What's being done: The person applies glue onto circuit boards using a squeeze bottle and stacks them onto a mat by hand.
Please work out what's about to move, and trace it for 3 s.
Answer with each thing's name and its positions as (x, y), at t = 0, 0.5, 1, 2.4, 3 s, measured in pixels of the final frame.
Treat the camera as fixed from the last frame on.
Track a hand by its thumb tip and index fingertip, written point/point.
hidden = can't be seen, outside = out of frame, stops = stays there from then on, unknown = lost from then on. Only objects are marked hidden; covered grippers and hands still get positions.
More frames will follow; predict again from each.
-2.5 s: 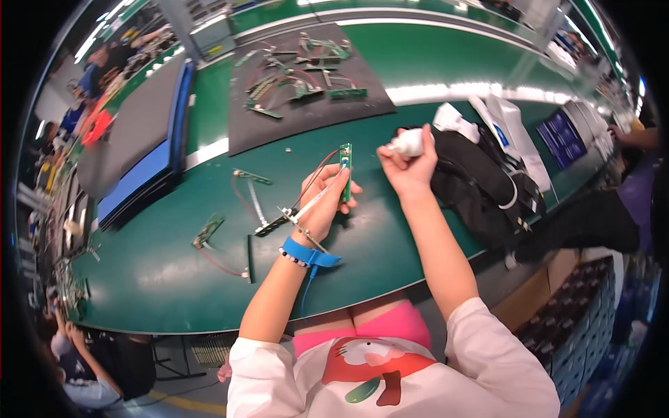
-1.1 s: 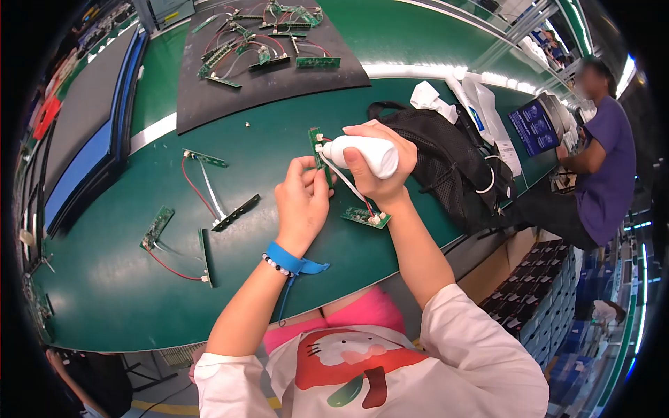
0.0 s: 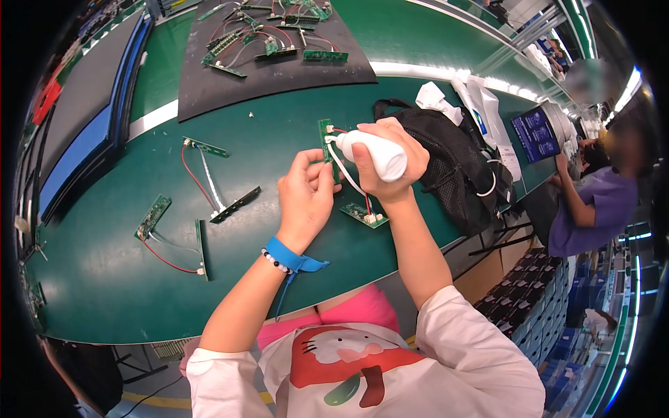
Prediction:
white glue squeeze bottle: (372, 154) (386, 140) (421, 131) (385, 152) (417, 137)
wired green circuit board assembly: (349, 176) (331, 158) (357, 132) (321, 137) (323, 132)
left hand: (329, 164)/(327, 157) (306, 150)/(303, 141) (342, 161)/(355, 169) (321, 151)/(319, 148) (315, 148)/(314, 144)
right hand: (351, 141)/(368, 129) (394, 106)/(363, 135) (438, 104)/(412, 127) (364, 141)/(376, 131) (424, 123)/(415, 118)

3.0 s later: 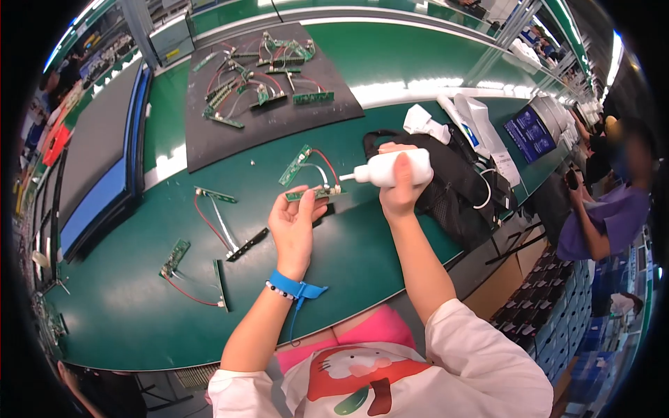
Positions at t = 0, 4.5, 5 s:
white glue squeeze bottle: (394, 169) (374, 151) (382, 153)
wired green circuit board assembly: (193, 282) hidden (248, 185)
wired green circuit board assembly: (224, 225) hidden (282, 214)
left hand: (308, 191)/(308, 187) (205, 267)/(192, 248) (221, 208)/(214, 190)
right hand: (397, 157)/(391, 152) (390, 140)/(380, 136) (401, 132)/(379, 144)

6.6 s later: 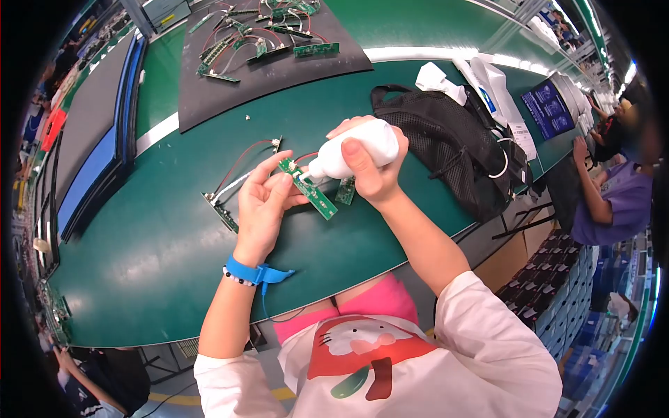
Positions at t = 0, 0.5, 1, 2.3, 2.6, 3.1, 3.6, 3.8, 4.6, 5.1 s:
white glue squeeze bottle: (356, 148) (350, 156) (357, 156) (368, 125) (371, 132) (357, 161) (347, 172) (346, 174) (387, 117) (393, 103)
wired green circuit board assembly: (319, 183) (318, 184) (313, 181) (311, 163) (295, 160) (291, 159) (285, 159) (285, 157) outside outside
left hand: (288, 173)/(291, 152) (288, 174)/(290, 153) (285, 173)/(286, 152) (294, 182)/(300, 169) (283, 177)/(286, 164) (282, 176)/(285, 165) (282, 178)/(284, 166) (283, 178)/(283, 166) outside outside
right hand: (339, 144)/(340, 141) (330, 153)/(335, 144) (339, 147)/(347, 135) (378, 92)/(354, 113) (372, 113)/(357, 119) (331, 159)/(343, 141) (318, 168)/(332, 150) (317, 169)/(330, 147) (397, 102)/(385, 111) (405, 89)/(384, 102)

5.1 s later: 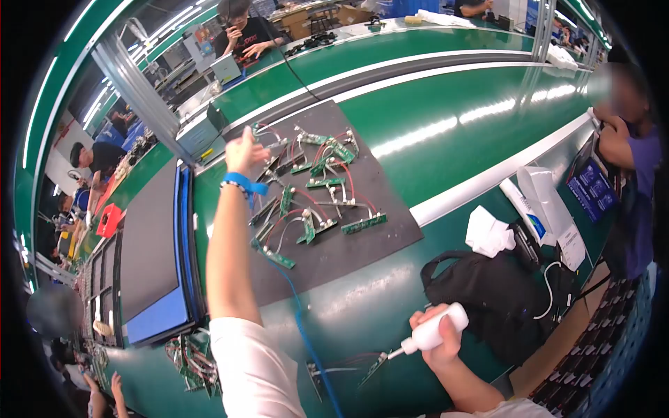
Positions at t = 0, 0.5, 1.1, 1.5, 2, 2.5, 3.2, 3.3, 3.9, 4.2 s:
white glue squeeze bottle: (435, 329) (419, 333) (408, 333) (407, 339) (408, 349) (414, 383) (387, 398) (386, 397) (384, 400) (404, 389)
wired green circuit board assembly: (262, 375) (262, 375) (262, 375) (286, 370) (280, 372) (346, 375) stops
right hand: (446, 318)/(428, 323) (434, 315)/(421, 316) (416, 318)/(403, 322) (417, 322)/(406, 321) (422, 327)/(401, 345) (428, 381)/(404, 367) (371, 402)/(377, 384) (370, 400)/(376, 385) (366, 402)/(373, 387) (399, 386)/(396, 379)

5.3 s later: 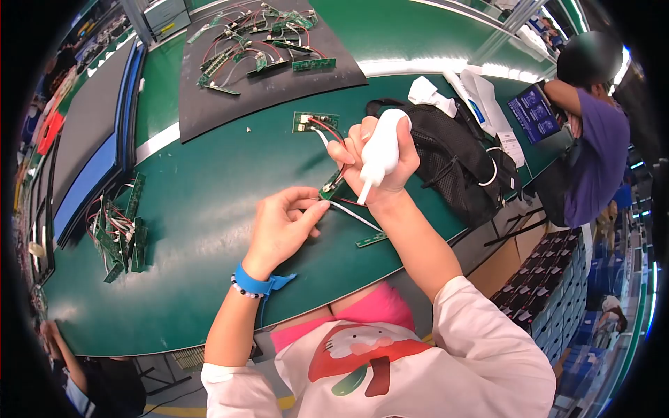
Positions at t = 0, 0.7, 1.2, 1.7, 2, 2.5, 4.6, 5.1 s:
white glue squeeze bottle: (382, 148) (345, 158) (348, 153) (345, 154) (346, 156) (388, 140) hidden hidden
wired green circuit board assembly: (327, 152) (303, 165) (307, 166) (308, 166) (308, 166) (312, 165) hidden hidden
left hand: (325, 206)/(317, 197) (280, 178)/(288, 178) (282, 180)/(290, 177) unknown
right hand: (414, 117)/(370, 139) (336, 147)/(333, 147) (340, 141)/(334, 145) (333, 143)/(332, 148) (332, 145)/(333, 149) (404, 123)/(381, 124) unknown

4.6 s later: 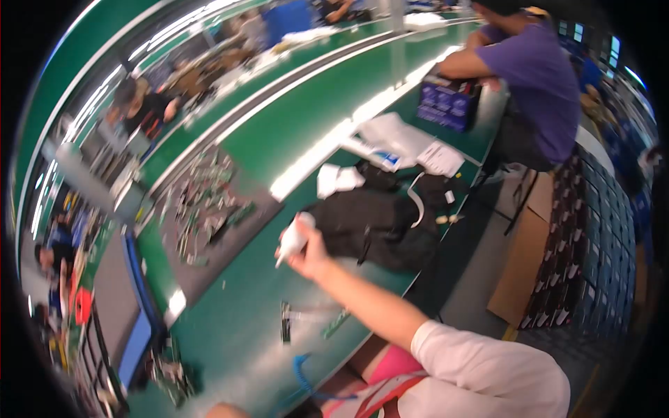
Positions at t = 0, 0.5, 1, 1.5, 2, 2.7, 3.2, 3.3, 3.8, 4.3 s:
white glue squeeze bottle: hidden hidden (292, 240) (297, 233) (272, 271) (263, 287) (263, 291) (263, 291) (267, 266) (271, 268)
wired green circuit board assembly: (311, 318) (311, 318) (311, 318) (311, 310) (250, 294) (250, 297) (250, 297) (250, 297) (256, 295) (271, 302)

